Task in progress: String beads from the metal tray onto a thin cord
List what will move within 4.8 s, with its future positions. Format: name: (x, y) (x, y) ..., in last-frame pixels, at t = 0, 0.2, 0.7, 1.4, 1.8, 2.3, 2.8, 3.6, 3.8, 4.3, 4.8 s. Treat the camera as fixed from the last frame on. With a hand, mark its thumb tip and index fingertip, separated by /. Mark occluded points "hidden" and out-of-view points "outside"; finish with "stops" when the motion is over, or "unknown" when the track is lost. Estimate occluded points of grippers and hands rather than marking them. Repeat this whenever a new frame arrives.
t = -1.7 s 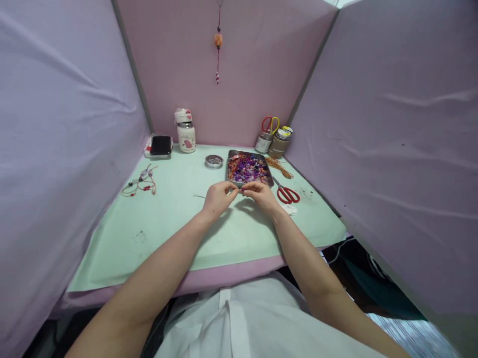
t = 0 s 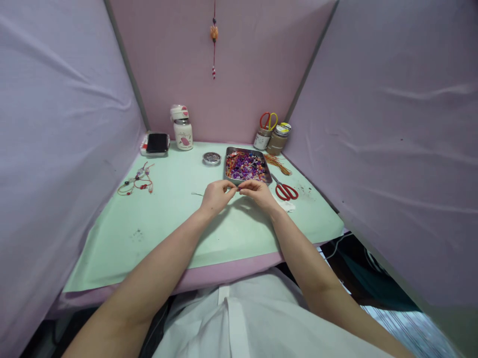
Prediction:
right hand: (240, 191)/(240, 187) (239, 191)/(239, 187) (240, 191)/(239, 187) (238, 190)/(237, 189) (239, 189)/(237, 188) (238, 189)/(237, 188) (238, 190)/(238, 188) (237, 191)/(237, 190) (238, 191)/(237, 190) (240, 189)/(238, 191) (247, 184)/(245, 184)

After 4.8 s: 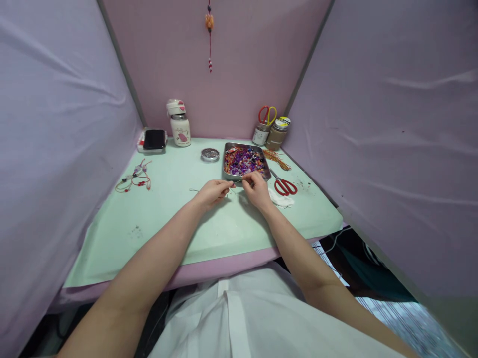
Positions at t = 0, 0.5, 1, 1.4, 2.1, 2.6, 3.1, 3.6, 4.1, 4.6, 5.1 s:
thin cord with beads: (234, 184) (225, 187) (225, 178) (227, 178) stops
left hand: (235, 181)/(235, 188) (224, 174)/(227, 177) (225, 174)/(225, 176) (230, 176)/(228, 180) (231, 174)/(228, 169) (231, 182)/(232, 180) stops
right hand: (245, 180)/(243, 180) (229, 181)/(226, 186) (232, 174)/(233, 176) (230, 177)/(229, 177) (233, 177)/(233, 177) (232, 178)/(232, 178) (235, 175)/(236, 177) (234, 177)/(234, 175) (234, 178)/(233, 177) stops

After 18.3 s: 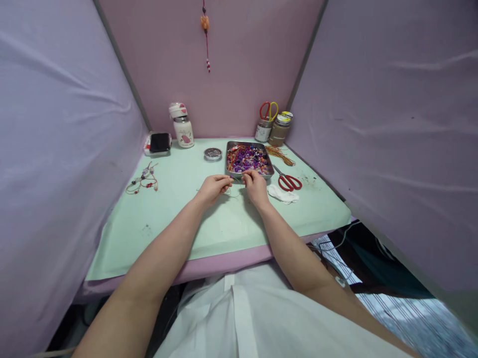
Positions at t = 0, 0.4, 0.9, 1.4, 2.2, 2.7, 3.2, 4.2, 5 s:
right hand: (245, 174)/(242, 175) (243, 175)/(240, 176) (240, 179)/(236, 180) (240, 178)/(237, 179) (238, 179)/(235, 181) (238, 179)/(235, 181) (238, 180)/(235, 182) (238, 179)/(235, 179) (239, 182)/(238, 185)

